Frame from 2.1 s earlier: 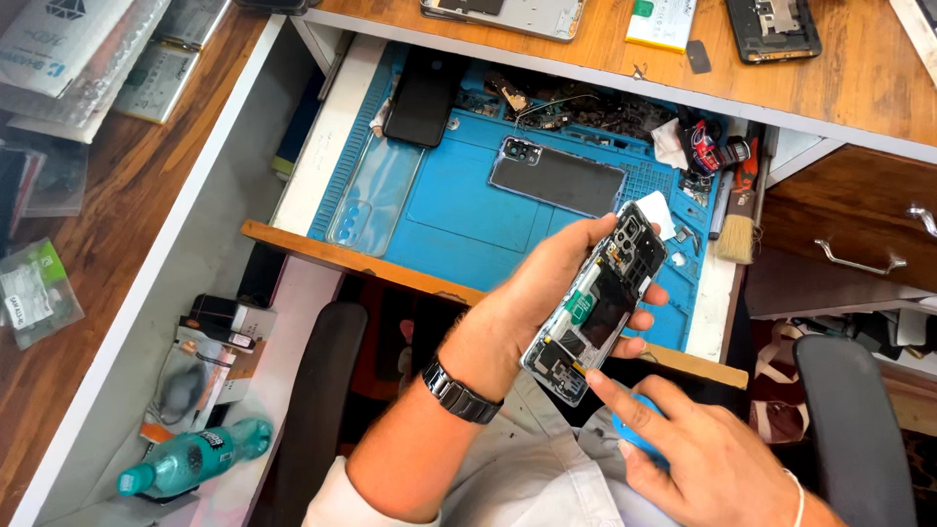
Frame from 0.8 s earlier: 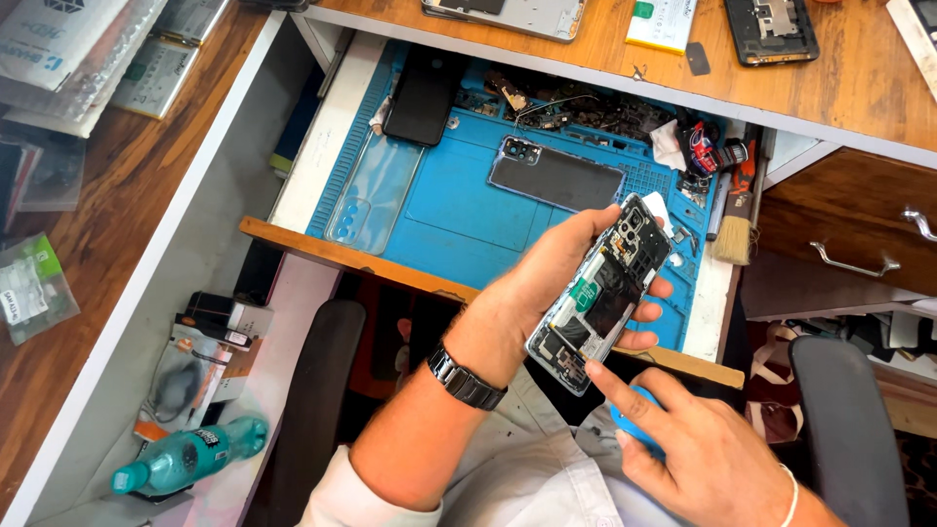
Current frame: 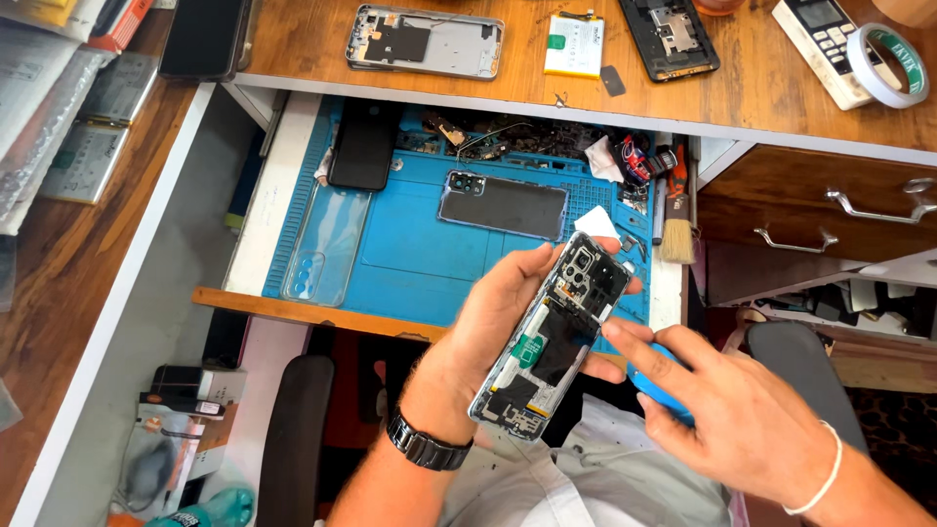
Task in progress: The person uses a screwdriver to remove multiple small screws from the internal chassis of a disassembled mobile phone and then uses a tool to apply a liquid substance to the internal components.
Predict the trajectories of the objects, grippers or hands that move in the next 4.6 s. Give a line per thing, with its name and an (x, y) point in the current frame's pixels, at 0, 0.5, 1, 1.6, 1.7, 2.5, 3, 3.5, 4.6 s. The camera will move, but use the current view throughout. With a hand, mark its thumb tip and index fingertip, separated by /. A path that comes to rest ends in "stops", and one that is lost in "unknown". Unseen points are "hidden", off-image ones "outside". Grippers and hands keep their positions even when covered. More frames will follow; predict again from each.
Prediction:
opened phone with exposed internals: (552, 338) (548, 338) (549, 341) (552, 349) (552, 351) (553, 359) (548, 368) stops
blue squeeze bottle with needle tip: (659, 381) (659, 388) (670, 380) (678, 369) (682, 365) (685, 368) (684, 373) (682, 376) (693, 389)
left hand: (550, 247)/(617, 247) (550, 246)/(615, 250) (556, 252)/(620, 253) (567, 254)/(630, 263) (567, 258)/(633, 267) (570, 261)/(638, 273) (567, 261)/(627, 277) (566, 266)/(627, 281) (564, 263)/(634, 278)
right hand: (654, 410)/(604, 321) (655, 423)/(606, 329) (660, 414)/(610, 321) (667, 403)/(622, 308) (670, 399)/(628, 303) (678, 405)/(633, 312) (674, 409)/(633, 315) (670, 410)/(630, 312) (674, 416)/(646, 321)

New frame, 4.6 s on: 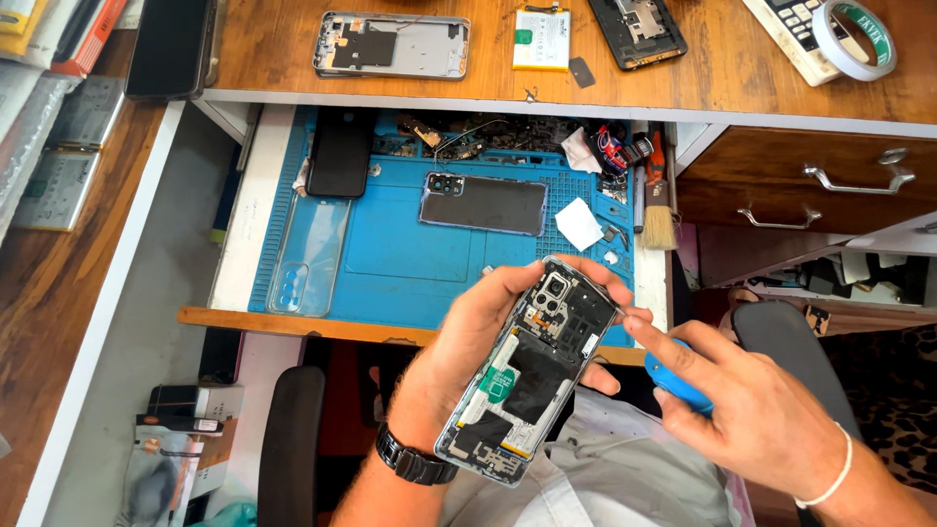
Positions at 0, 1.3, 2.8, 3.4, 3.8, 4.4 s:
blue squeeze bottle with needle tip: (676, 378) (686, 381) (685, 386) (693, 386) (699, 390) (697, 395)
left hand: (536, 262)/(606, 272) (533, 257)/(611, 275) (540, 260)/(629, 284) (522, 255)/(618, 271) (517, 257)/(610, 271) (508, 256)/(609, 268)
right hand: (660, 406)/(626, 313) (670, 412)/(638, 330) (674, 415)/(636, 335) (681, 418)/(646, 337) (684, 419)/(650, 340) (682, 422)/(647, 345)

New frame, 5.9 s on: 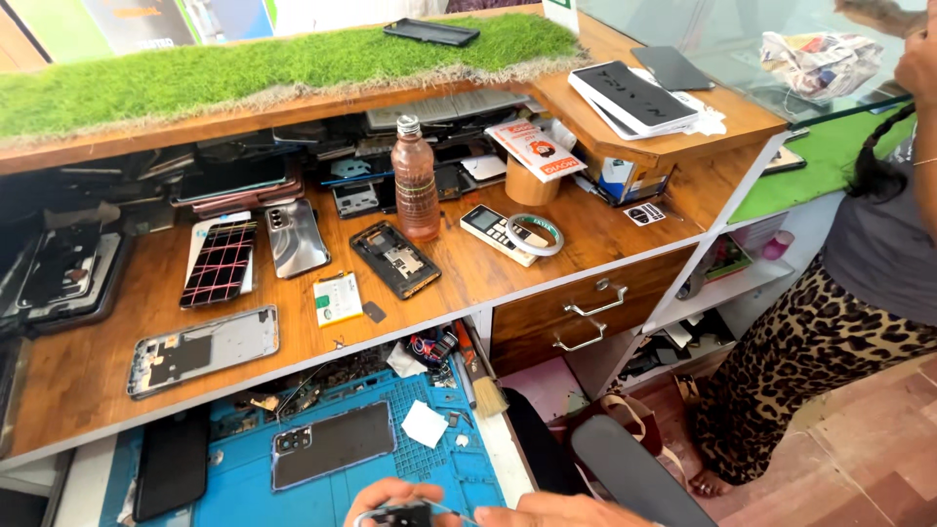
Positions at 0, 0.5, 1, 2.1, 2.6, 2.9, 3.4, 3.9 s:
opened phone with exposed internals: (398, 517) hidden hidden outside outside outside stops
left hand: (369, 510)/(404, 497) (382, 516)/(382, 509) unknown
right hand: outside outside outside/(532, 476) outside/(487, 518) outside outside outside outside

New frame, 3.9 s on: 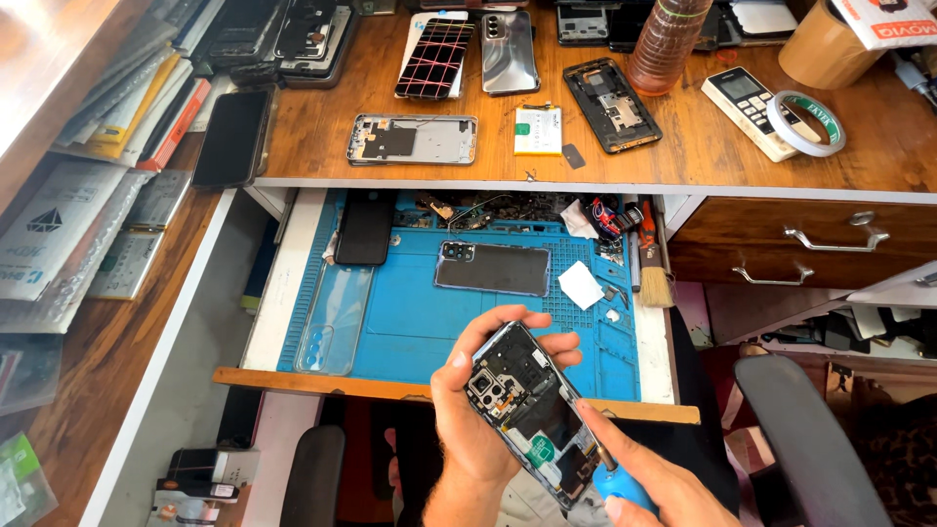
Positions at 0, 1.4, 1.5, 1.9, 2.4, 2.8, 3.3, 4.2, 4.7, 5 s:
left hand: (458, 349)/(520, 309) (455, 349)/(519, 312) (456, 349)/(520, 312) (451, 341)/(522, 313) (442, 331)/(518, 314) stops

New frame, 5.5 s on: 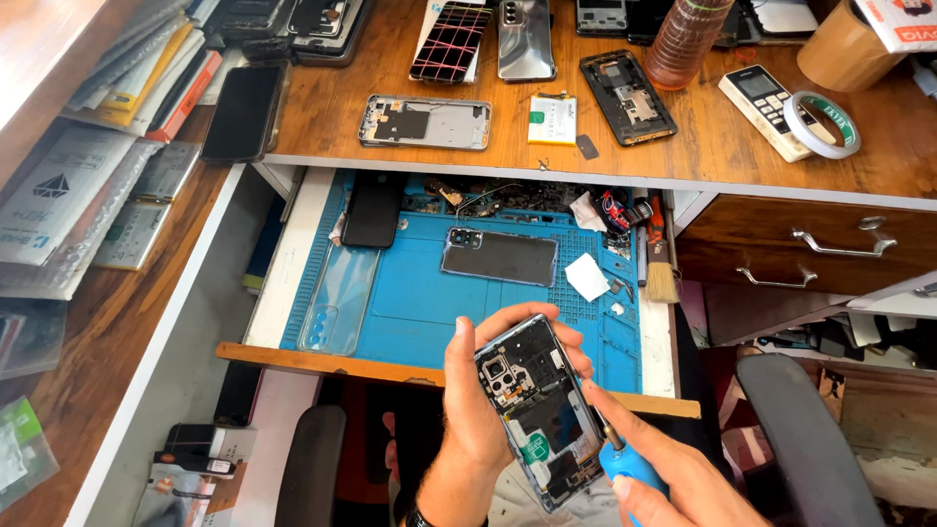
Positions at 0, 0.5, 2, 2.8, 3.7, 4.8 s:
opened phone with exposed internals: (542, 411) (541, 415) (538, 413) (543, 418) (532, 446) (524, 453)
blue squeeze bottle with needle tip: (628, 468) (624, 466) (624, 465) (627, 462) (660, 466) (694, 475)
left hand: (457, 315)/(551, 311) (456, 315)/(553, 312) (451, 313)/(551, 309) (456, 311)/(558, 313) (494, 306)/(578, 343) (507, 313)/(582, 367)
right hand: (620, 479)/(593, 400) (618, 477)/(588, 393) (617, 475)/(590, 395) (620, 479)/(592, 390) (653, 477)/(615, 391) (690, 491)/(639, 411)

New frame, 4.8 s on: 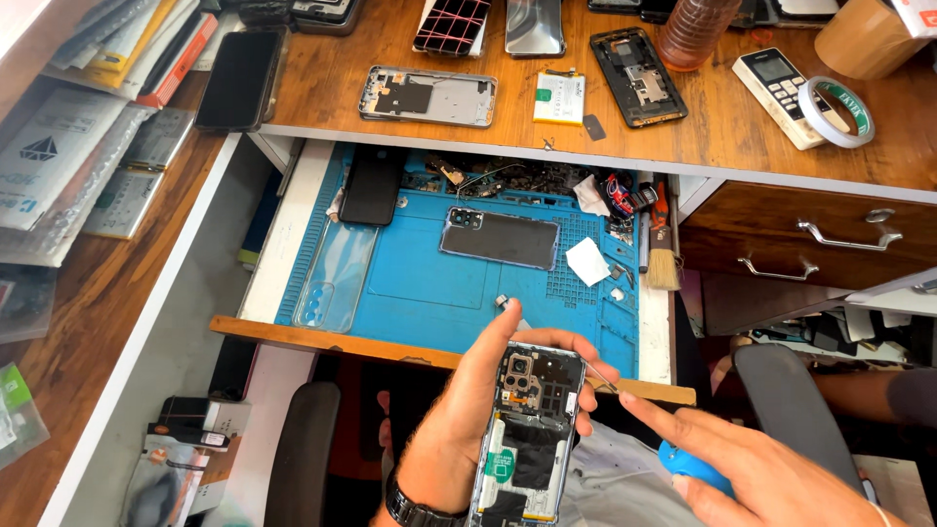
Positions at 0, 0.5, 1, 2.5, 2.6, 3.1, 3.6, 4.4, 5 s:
blue squeeze bottle with needle tip: (693, 468) (702, 468) (713, 474) (719, 474) (716, 472) (715, 471) (712, 470) (694, 469) (690, 466)
left hand: (513, 299)/(588, 357) (522, 304)/(596, 366) (521, 305)/(594, 371) (522, 306)/(602, 377) (523, 308)/(604, 379) (528, 307)/(610, 387) (542, 317)/(611, 385) (545, 311)/(616, 391) (549, 312)/(620, 393)
right hand: (687, 484)/(639, 403) (698, 487)/(645, 403) (704, 489)/(649, 408) (709, 493)/(646, 407) (710, 495)/(646, 408) (711, 492)/(647, 407) (709, 496)/(639, 408) (697, 491)/(631, 410) (689, 487)/(623, 407)

